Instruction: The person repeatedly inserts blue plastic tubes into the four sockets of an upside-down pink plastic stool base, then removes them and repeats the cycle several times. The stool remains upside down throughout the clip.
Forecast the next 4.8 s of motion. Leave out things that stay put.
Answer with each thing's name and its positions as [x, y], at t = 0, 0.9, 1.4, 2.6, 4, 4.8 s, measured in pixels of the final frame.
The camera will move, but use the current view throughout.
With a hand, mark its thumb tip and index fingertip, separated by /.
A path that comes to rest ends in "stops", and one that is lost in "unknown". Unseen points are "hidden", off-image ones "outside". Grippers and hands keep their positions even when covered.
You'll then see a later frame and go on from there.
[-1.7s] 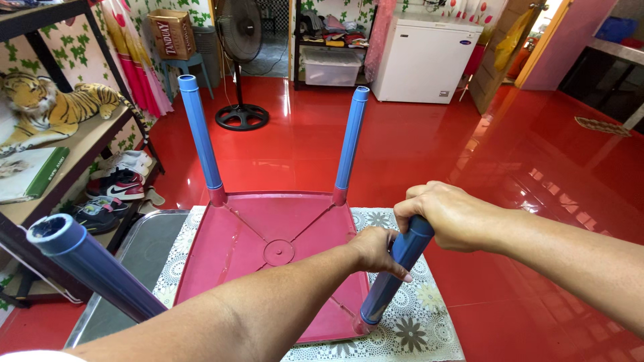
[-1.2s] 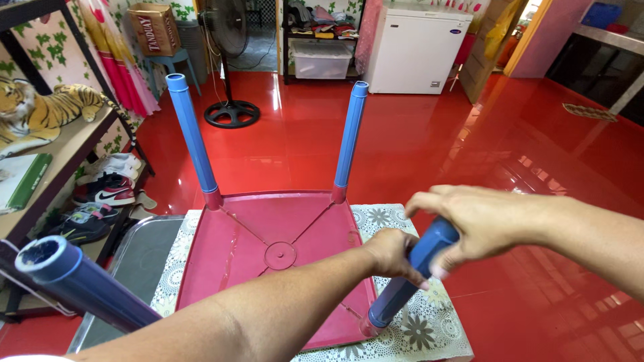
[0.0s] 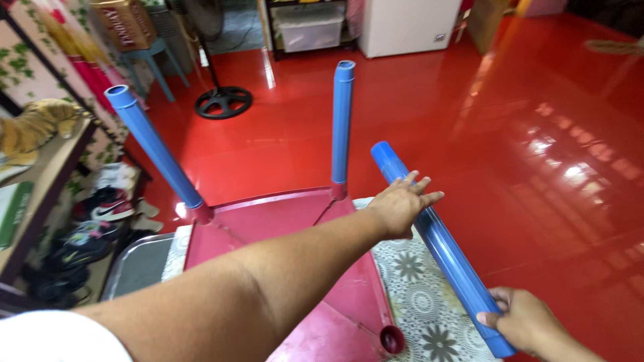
blue plastic tube: [443, 249] [392, 267] [392, 268] [361, 208] stops
left hand: [405, 238]/[441, 192] [329, 283]/[311, 234] [323, 278]/[305, 230] [345, 131]/[322, 92] [358, 119]/[339, 109] [349, 129]/[336, 115]
right hand: [478, 315]/[483, 298] [413, 332]/[425, 320] [414, 328]/[425, 306] [325, 77]/[351, 79] [350, 95]/[342, 85] [349, 90]/[337, 83]

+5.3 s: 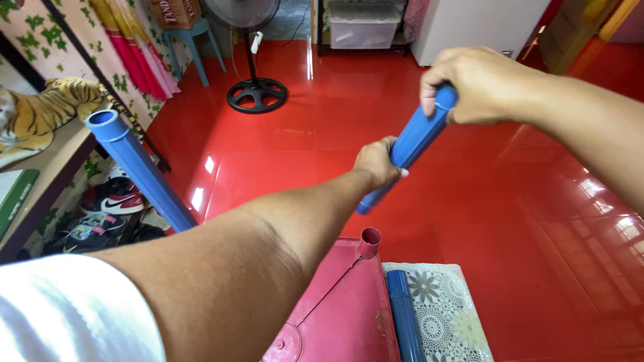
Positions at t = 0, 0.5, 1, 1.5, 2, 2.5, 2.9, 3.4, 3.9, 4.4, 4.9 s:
blue plastic tube: [408, 149] [480, 194] [486, 311] outside outside outside stops
blue plastic tube: [147, 178] [147, 178] [147, 178] [147, 178] [147, 178] [147, 178] [147, 178] [147, 178] [147, 178] [174, 181] [175, 184]
left hand: [405, 175]/[400, 145] [460, 191]/[484, 182] [459, 277]/[510, 266] [409, 338]/[440, 306] outside/[412, 328] outside/[392, 294] [310, 331]/[306, 257] [189, 288]/[173, 218] [169, 205]/[131, 161] [183, 167]/[172, 154] [184, 169]/[171, 157]
right hand: [453, 111]/[436, 110] [536, 279]/[550, 235] outside outside outside outside/[468, 352] [365, 351]/[362, 279] [211, 317]/[189, 242] [118, 163]/[129, 110] [151, 143]/[154, 124] [121, 136]/[167, 128]

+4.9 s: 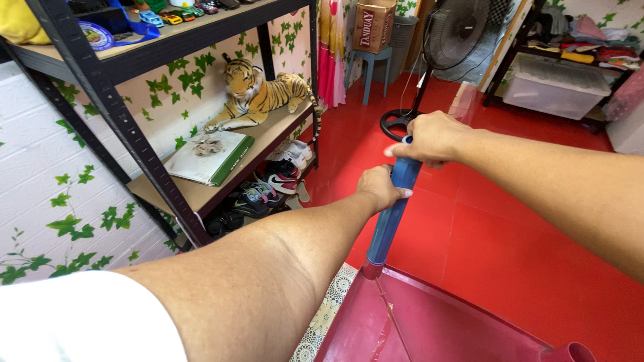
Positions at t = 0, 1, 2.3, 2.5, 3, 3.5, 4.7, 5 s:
blue plastic tube: [392, 206] [469, 154] outside outside outside hidden hidden hidden
left hand: [409, 197]/[392, 178] [413, 197]/[410, 165] outside outside outside outside outside outside
right hand: [388, 153]/[423, 156] [537, 151]/[540, 122] outside outside outside outside outside outside

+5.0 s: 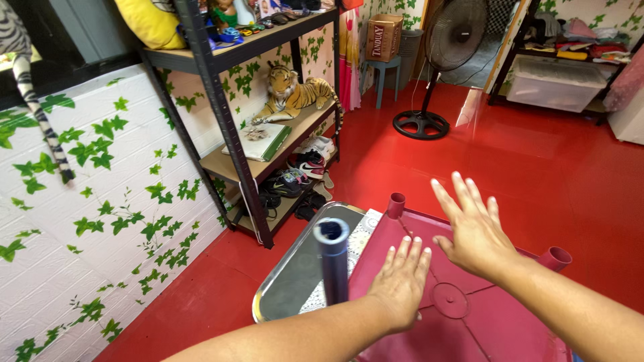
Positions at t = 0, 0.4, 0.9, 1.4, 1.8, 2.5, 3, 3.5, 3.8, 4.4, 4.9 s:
blue plastic tube: [335, 269] [335, 269] [321, 286] [325, 287] [321, 298] [319, 294] [324, 298] [325, 290] stops
left hand: [418, 316]/[425, 248] [385, 342]/[393, 270] [332, 319]/[320, 308] [338, 292]/[334, 261] [341, 305]/[333, 279] [342, 316]/[329, 275] [341, 312]/[350, 284] [341, 313]/[348, 278] [341, 315]/[345, 286] [338, 320]/[343, 286] [341, 320]/[338, 293]
right hand: [437, 242]/[435, 178] [373, 262]/[349, 184] [296, 248]/[340, 237] [328, 257]/[327, 223] [303, 251]/[341, 244] [302, 254]/[336, 240] [343, 275]/[321, 264] [313, 257]/[330, 235] [339, 268]/[322, 250] [314, 270]/[315, 241] [335, 262]/[325, 254]

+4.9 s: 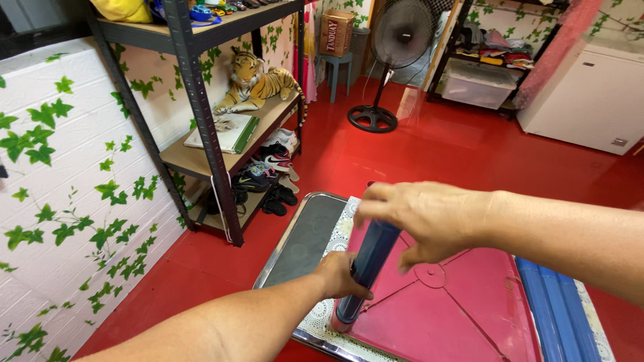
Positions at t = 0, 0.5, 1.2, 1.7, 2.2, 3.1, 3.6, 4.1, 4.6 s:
blue plastic tube: [365, 269] [378, 228] [479, 249] [633, 302] outside [620, 353] [628, 354] [623, 354] [613, 354]
left hand: [369, 302]/[359, 277] [361, 285]/[362, 256] [432, 218]/[448, 214] [580, 257]/[618, 255] [584, 335]/[613, 297] outside/[572, 331] outside/[565, 328] outside/[546, 338] outside
right hand: [396, 240]/[383, 233] [413, 197]/[391, 174] [536, 341]/[547, 298] outside outside outside outside outside outside

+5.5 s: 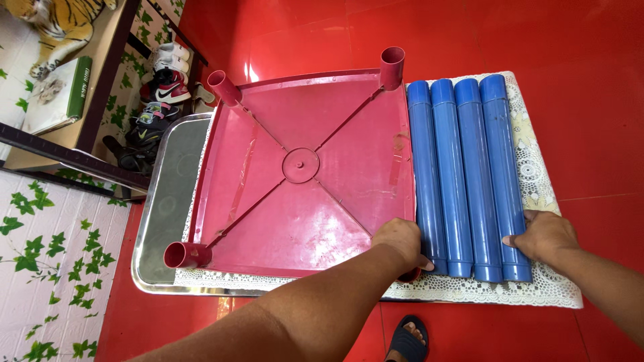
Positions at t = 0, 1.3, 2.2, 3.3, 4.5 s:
blue plastic tube: [427, 173] [426, 168] [428, 169] outside outside
left hand: [431, 273]/[409, 250] [407, 245]/[387, 232] [394, 218]/[380, 203] [406, 31]/outside outside
right hand: [503, 241]/[526, 219] [449, 253]/[433, 270] [457, 240]/[449, 254] outside outside

